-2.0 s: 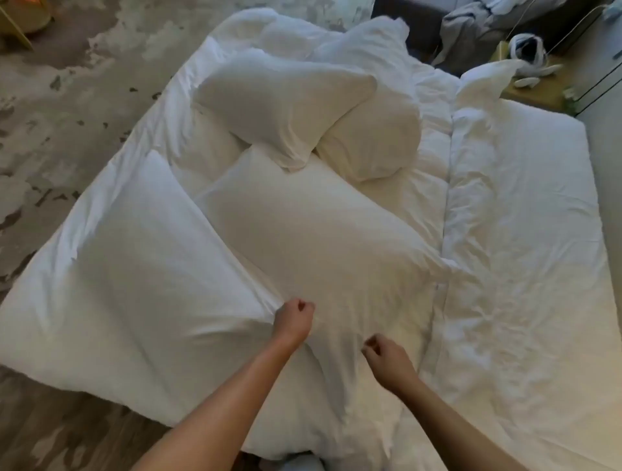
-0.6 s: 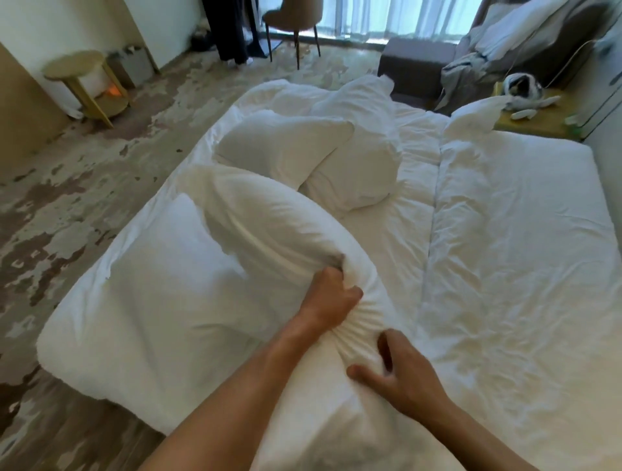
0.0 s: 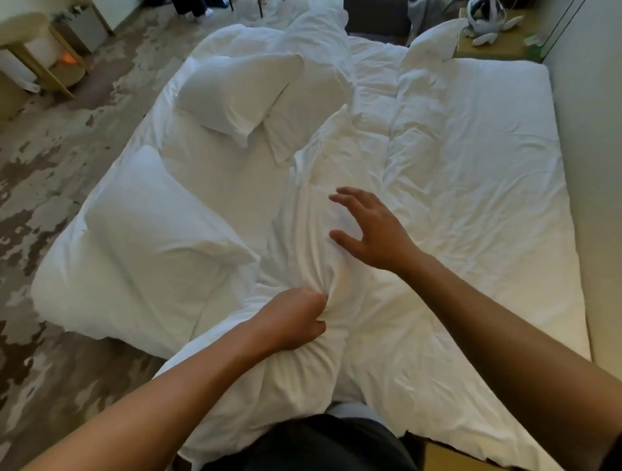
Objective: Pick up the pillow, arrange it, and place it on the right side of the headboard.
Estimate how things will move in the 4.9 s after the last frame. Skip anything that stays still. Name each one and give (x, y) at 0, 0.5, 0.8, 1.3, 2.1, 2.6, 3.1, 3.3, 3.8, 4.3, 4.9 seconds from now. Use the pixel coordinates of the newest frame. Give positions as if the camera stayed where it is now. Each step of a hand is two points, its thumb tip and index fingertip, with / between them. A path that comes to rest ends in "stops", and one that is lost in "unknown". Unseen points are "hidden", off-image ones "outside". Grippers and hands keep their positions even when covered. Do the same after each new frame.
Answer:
white pillow: (296, 291) (286, 297) (295, 298) (293, 300) (233, 273) (271, 319) (308, 304) (311, 299) (302, 299) (287, 292) (300, 310)
left hand: (321, 318)/(311, 317) (316, 323)/(303, 323) (321, 324)/(287, 303) (302, 302)/(276, 318) (221, 184)/(199, 195) (267, 232)/(257, 241) (279, 198)/(278, 208) (282, 190)/(281, 201) (280, 219)/(286, 218) (273, 239)/(274, 247) (268, 243)/(258, 256)
right hand: (330, 232)/(333, 196) (296, 262)/(290, 228) (313, 265)/(314, 235) (318, 228)/(326, 231) (333, 184)/(335, 203) (354, 317)/(369, 313) (408, 289)/(411, 297) (414, 276)/(421, 278) (405, 291)/(404, 305) (371, 324)/(396, 317) (401, 328)/(396, 331)

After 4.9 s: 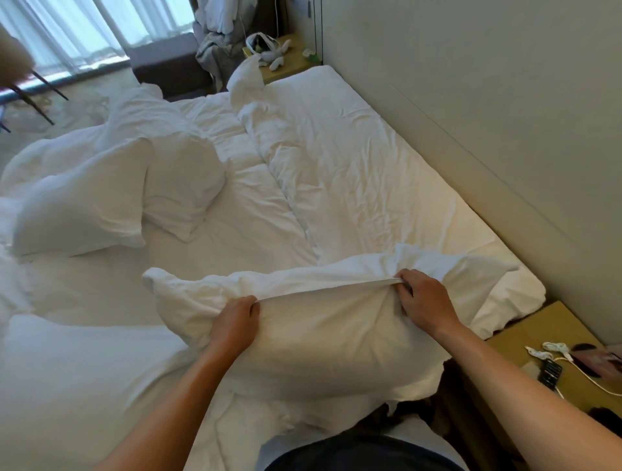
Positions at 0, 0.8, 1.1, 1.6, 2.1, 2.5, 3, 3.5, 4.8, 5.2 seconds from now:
white pillow: (326, 330) (414, 269) (470, 240) (501, 223) (497, 246) (484, 249) (487, 248) (489, 231) (475, 214) (488, 175)
left hand: (253, 303)/(253, 320) (361, 177)/(363, 193) (448, 137)/(451, 152) (496, 92)/(501, 106) (486, 144)/(481, 157) (456, 163)/(450, 172) (458, 160)/(455, 169) (466, 114)/(463, 128) (477, 116)/(473, 124) (499, 62)/(494, 73)
right hand: (398, 283)/(397, 288) (547, 179)/(543, 197) outside outside outside (612, 219)/(615, 227) outside/(615, 227) outside/(619, 202) (586, 174)/(575, 184) (612, 114)/(596, 125)

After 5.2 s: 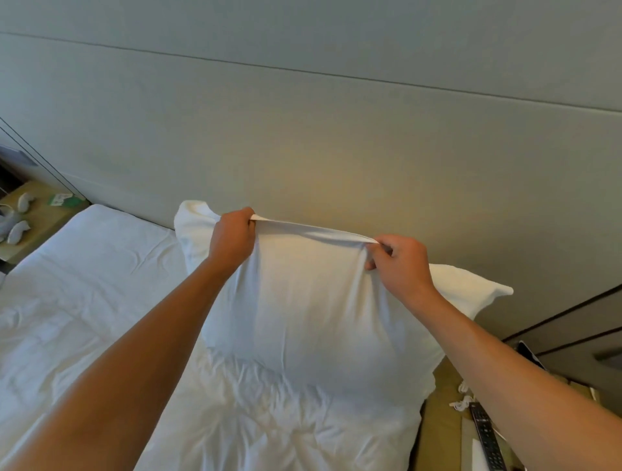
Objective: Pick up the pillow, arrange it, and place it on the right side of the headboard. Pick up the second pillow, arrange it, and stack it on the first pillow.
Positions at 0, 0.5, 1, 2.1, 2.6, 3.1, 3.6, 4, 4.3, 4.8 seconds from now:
white pillow: (316, 306) (317, 289) (308, 286) (298, 280) stops
left hand: (244, 217)/(248, 227) (314, 290)/(292, 266) (357, 321)/(319, 293) (450, 442)/(418, 423) outside unknown
right hand: (374, 244)/(370, 262) (374, 294)/(386, 267) (402, 278)/(408, 281) (504, 426)/(489, 410) outside unknown

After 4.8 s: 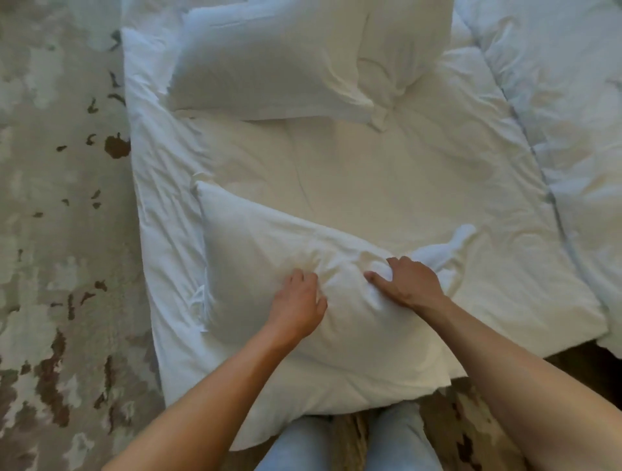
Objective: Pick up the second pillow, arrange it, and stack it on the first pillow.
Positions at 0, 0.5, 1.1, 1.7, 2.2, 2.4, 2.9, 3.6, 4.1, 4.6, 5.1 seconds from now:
white pillow: (321, 296) (314, 315) (317, 340) (418, 332) (461, 320) (464, 301) (473, 297) (442, 305) (447, 301) (577, 308) outside
left hand: (323, 297)/(313, 283) (330, 287)/(316, 268) (312, 311)/(297, 294) (415, 284)/(395, 296) (474, 280)/(468, 296) (465, 251)/(456, 264) (461, 255)/(451, 261) (399, 260)/(396, 266) (402, 249)/(397, 267) (560, 227)/(551, 251) outside
right hand: (367, 270)/(389, 263) (368, 327)/(390, 320) (351, 315)/(373, 328) (492, 287)/(539, 317) (569, 317)/(571, 319) (577, 267)/(572, 273) (585, 251)/(590, 263) (560, 291)/(562, 305) (598, 283)/(587, 292) outside outside

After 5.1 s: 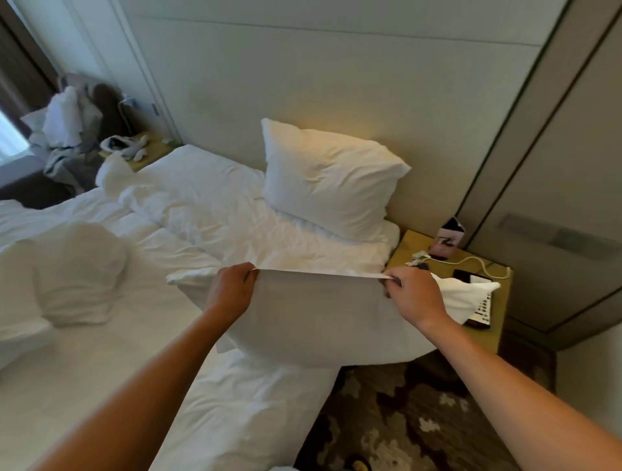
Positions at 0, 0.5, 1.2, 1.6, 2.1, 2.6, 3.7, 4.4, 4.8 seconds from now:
white pillow: (326, 319) (385, 311) (360, 248) (350, 250) (328, 240) (299, 238) (297, 234) (311, 224) (306, 228)
left hand: (251, 270)/(253, 287) (350, 226)/(347, 238) (315, 174)/(317, 182) (304, 173)/(306, 180) (281, 164)/(281, 171) (248, 162)/(248, 169) (294, 203)/(270, 204) (312, 194)/(288, 194) (328, 201)/(306, 197)
right hand: (387, 280)/(382, 288) (482, 269)/(473, 268) (403, 201)/(400, 204) (380, 190)/(376, 195) (347, 180)/(344, 184) (311, 180)/(307, 184) (318, 171)/(320, 178) (334, 167)/(340, 172) (348, 180)/(354, 184)

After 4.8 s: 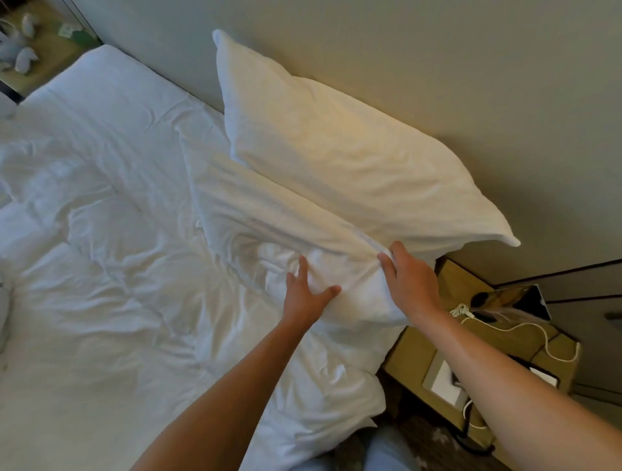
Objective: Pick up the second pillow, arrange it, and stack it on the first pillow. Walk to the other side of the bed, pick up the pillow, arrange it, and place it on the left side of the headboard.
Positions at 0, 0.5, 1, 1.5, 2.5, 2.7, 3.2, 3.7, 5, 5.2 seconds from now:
left hand: (340, 286)/(299, 256) (359, 297)/(320, 279) (325, 357)/(308, 348) outside unknown
right hand: (384, 255)/(395, 264) (393, 266)/(399, 263) (376, 341)/(374, 335) outside unknown

